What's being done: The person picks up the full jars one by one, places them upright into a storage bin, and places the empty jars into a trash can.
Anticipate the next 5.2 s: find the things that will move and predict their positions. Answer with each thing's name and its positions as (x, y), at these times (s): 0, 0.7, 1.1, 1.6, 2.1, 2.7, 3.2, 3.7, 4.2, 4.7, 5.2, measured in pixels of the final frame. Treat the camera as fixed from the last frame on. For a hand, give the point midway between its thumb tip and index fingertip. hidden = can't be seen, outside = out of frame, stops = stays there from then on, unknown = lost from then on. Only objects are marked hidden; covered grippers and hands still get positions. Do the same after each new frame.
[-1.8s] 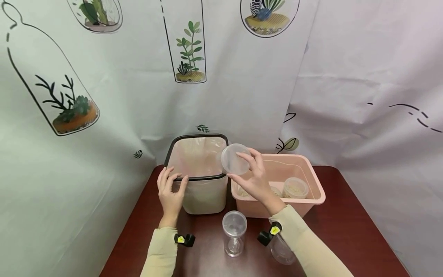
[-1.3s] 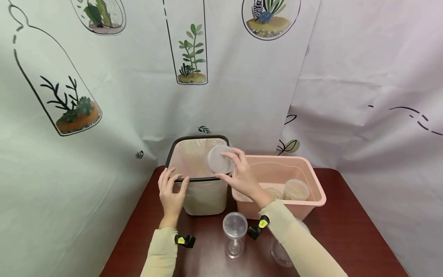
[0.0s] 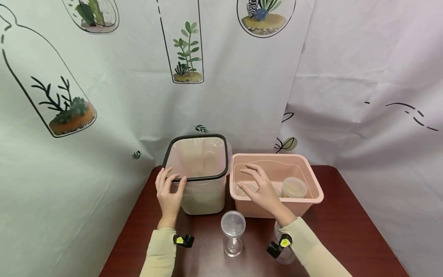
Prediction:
wide empty clear jar: (283, 243) (283, 243) (283, 243) (283, 243) (283, 243) (289, 234) (290, 233) (290, 229) (290, 219) (289, 206) (286, 192)
right hand: (238, 180) (257, 193) (268, 203) (281, 216) (287, 232) (286, 240) (286, 243) (287, 238) (287, 229) (284, 216) (282, 207)

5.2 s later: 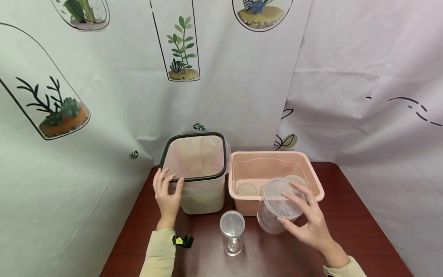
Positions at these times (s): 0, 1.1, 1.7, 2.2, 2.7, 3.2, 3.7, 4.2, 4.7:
wide empty clear jar: (280, 205) (251, 169) (237, 158) (226, 150) (207, 149) (205, 150) (203, 167) (206, 176) (206, 176)
right hand: (280, 209) (251, 173) (234, 161) (223, 151) (203, 150) (197, 151) (199, 168) (205, 172) (213, 175)

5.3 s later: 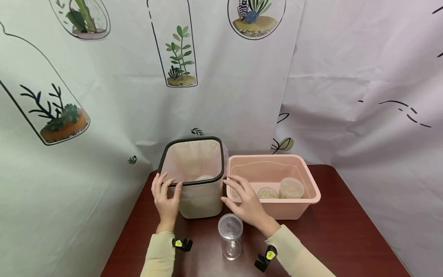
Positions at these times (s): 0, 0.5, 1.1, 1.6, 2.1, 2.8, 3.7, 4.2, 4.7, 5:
tall narrow empty clear jar: (230, 236) (230, 236) (230, 236) (230, 235) (231, 235) (232, 226) (229, 214) (225, 201) (228, 185) (231, 168)
right hand: (220, 192) (227, 208) (230, 230) (228, 236) (227, 236) (231, 226) (230, 216) (229, 202) (236, 185) (237, 171)

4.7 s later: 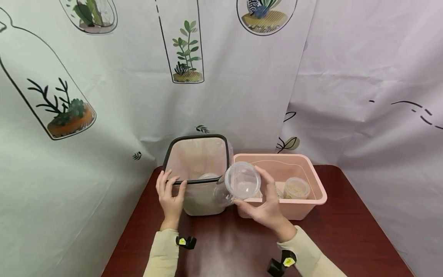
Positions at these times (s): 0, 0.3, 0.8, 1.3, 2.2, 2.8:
tall narrow empty clear jar: (235, 185) (238, 168) (220, 157) (211, 161) (195, 159) (192, 169)
right hand: (244, 185) (245, 172) (224, 159) (211, 159) (196, 153) (193, 161)

